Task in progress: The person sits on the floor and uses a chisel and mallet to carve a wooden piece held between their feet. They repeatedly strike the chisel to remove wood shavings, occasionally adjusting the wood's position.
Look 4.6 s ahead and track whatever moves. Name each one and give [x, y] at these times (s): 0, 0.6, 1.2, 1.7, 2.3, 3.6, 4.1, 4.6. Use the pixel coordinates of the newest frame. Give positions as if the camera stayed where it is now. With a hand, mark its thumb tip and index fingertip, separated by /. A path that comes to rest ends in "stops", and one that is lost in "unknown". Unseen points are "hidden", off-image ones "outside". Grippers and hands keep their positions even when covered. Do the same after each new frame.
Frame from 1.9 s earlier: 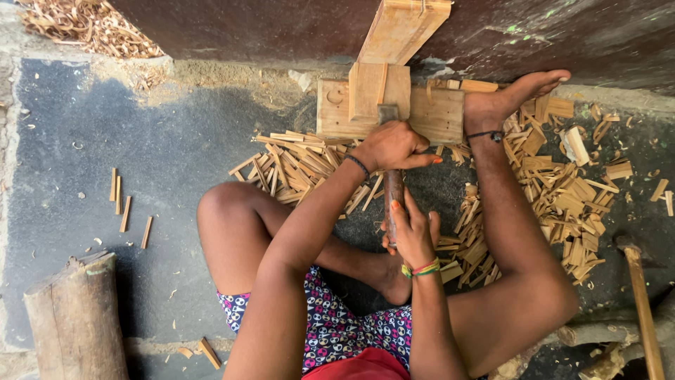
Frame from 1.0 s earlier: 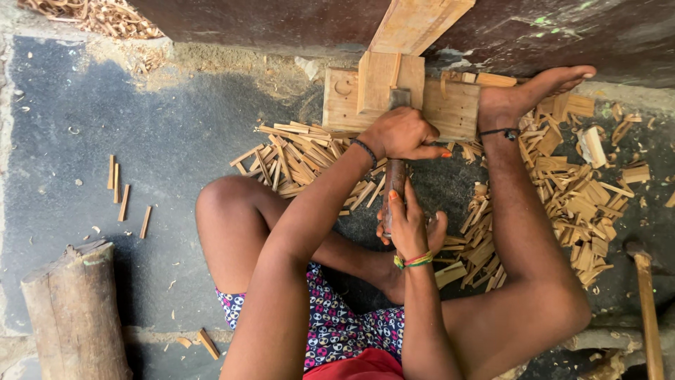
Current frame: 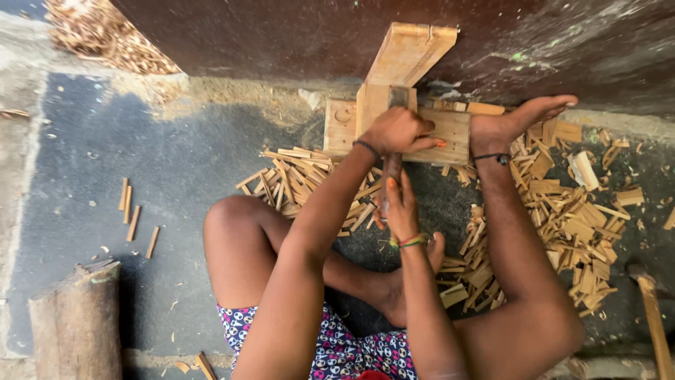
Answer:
wide chisel with wooden handle: [393, 155] [423, 189] [436, 203] [417, 206] [405, 203] [390, 170] [389, 158] [426, 189]
left hand: [441, 143]/[419, 137] [388, 141]/[387, 114] [387, 134]/[377, 120] [441, 185]/[429, 160] [447, 193]/[424, 188] [433, 164]/[401, 160] [436, 141]/[415, 139] [471, 179]/[464, 170]
right hand: [391, 181]/[393, 164] [415, 219]/[413, 213] [425, 236]/[428, 221] [420, 238]/[414, 222] [412, 234]/[402, 221] [392, 200]/[385, 205] [391, 183]/[380, 186] [433, 216]/[421, 223]

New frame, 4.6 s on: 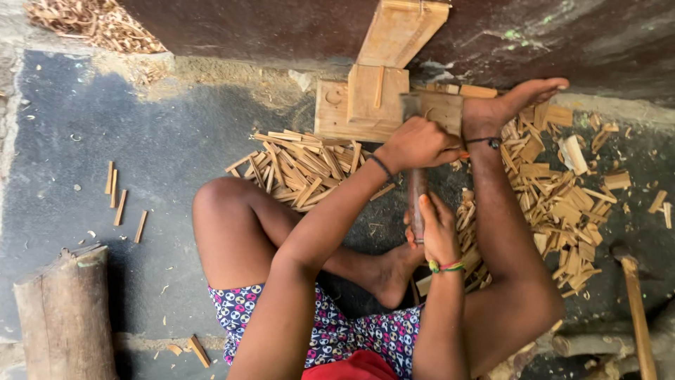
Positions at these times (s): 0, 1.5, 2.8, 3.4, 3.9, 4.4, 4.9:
wide chisel with wooden handle: [417, 169] [386, 165] [420, 143] [416, 159] [414, 169] [418, 177] [402, 176]
left hand: [461, 158]/[455, 149] [429, 148]/[406, 149] [395, 134]/[388, 124] [380, 111]/[376, 89] [381, 109]/[370, 84] [374, 114]/[367, 94] [434, 158]/[434, 122]
right hand: [423, 195]/[412, 203] [388, 192]/[381, 196] [426, 173]/[408, 176] [418, 185]/[408, 189] [419, 201]/[409, 203] [420, 208]/[411, 208] [411, 204]/[399, 207]

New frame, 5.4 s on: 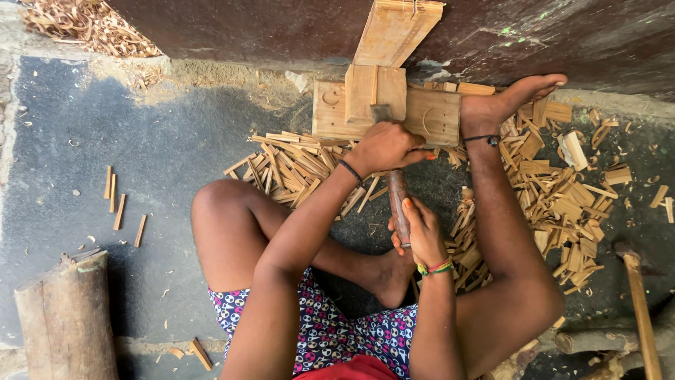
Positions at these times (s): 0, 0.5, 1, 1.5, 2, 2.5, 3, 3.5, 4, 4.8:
wide chisel with wooden handle: [393, 174] [387, 166] [382, 155] [381, 130] [390, 127] [452, 173] [447, 190] [428, 195] [438, 205] [418, 200]
thin pale wooden stick: [374, 85] [374, 85] [374, 85] [374, 85] [374, 85] [382, 77] [210, 93] [110, 189] stops
left hand: [428, 158]/[413, 151] [422, 145]/[411, 139] [419, 136]/[409, 129] [418, 111]/[406, 106] [395, 123]/[389, 113] [389, 102]/[372, 86] [205, 133]/[195, 132] [184, 226]/[143, 225] [199, 215]/[176, 198] [353, 137]/[336, 99]
right hand: [407, 200]/[394, 205] [399, 192]/[385, 198] [390, 182]/[379, 191] [388, 157]/[377, 166] [400, 155]/[381, 163] [445, 199]/[438, 205] [438, 213]/[433, 218] [424, 220]/[422, 221] [433, 230]/[427, 233] [408, 228]/[411, 231]

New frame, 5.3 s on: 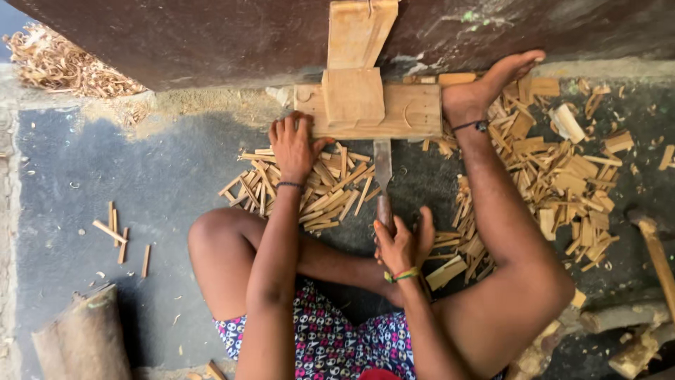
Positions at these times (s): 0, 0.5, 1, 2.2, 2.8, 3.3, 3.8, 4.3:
wide chisel with wooden handle: [383, 196] [392, 203] [393, 196] [404, 198] [406, 205] [411, 192] [416, 187] [409, 188]
thin pale wooden stick: hidden hidden hidden [277, 161] [313, 138] [353, 113] [345, 85] [346, 87]
left hand: [331, 138]/[307, 120] [334, 144]/[307, 119] [345, 128]/[309, 98] [279, 168]/[269, 160] [296, 199]/[288, 198] [347, 128]/[354, 120] [338, 101]/[346, 92] [330, 104]/[349, 92]
right hand: [376, 224]/[380, 227] [384, 231]/[396, 221] [383, 222]/[388, 221] [395, 223]/[397, 225] [397, 231]/[399, 232] [398, 224]/[404, 216] [402, 219]/[406, 212] [398, 220]/[403, 210]

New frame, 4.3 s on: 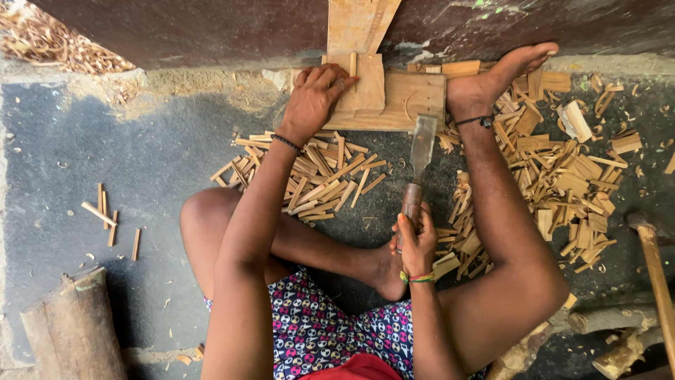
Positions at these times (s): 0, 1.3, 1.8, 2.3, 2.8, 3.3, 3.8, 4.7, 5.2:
wide chisel with wooden handle: [415, 183] [376, 173] [377, 172] [377, 171] [372, 167] [371, 162] [367, 138] [397, 165] [387, 163]
left hand: [335, 90]/[356, 78] [414, 162]/[402, 156] [414, 160]/[398, 157] [415, 158]/[400, 156] [412, 147]/[395, 148] [411, 147]/[396, 140] [411, 122]/[394, 117] [438, 155]/[436, 143] [421, 148]/[411, 143]
right hand: [401, 216]/[406, 206] [384, 206]/[377, 209] [383, 204]/[376, 204] [385, 203]/[377, 200] [380, 196]/[371, 205] [375, 193]/[370, 201] [368, 165]/[364, 174] [396, 189]/[390, 190] [381, 193]/[382, 194]

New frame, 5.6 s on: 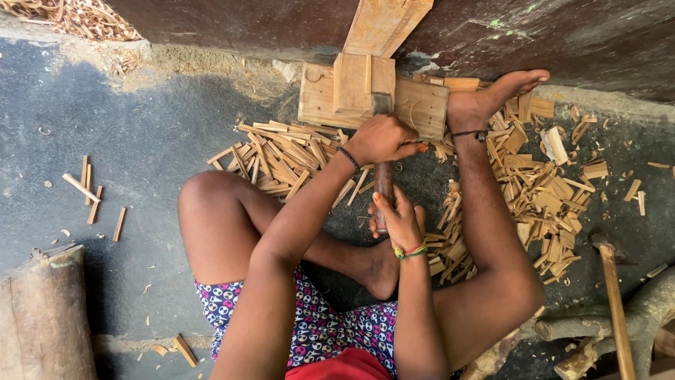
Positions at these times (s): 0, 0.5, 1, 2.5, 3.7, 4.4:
wide chisel with wooden handle: [383, 163] [379, 162] [388, 165] [372, 157] [395, 142] [392, 155]
left hand: [419, 148]/[406, 146] [418, 147]/[405, 145] [427, 150]/[413, 147] [409, 142]/[392, 140] [392, 118]/[384, 108] [373, 94]/[375, 74]
right hand: [376, 195]/[374, 191] [373, 201]/[381, 178] [388, 204]/[401, 176] [368, 194]/[382, 168] [392, 176]/[403, 155] [390, 184]/[402, 164]

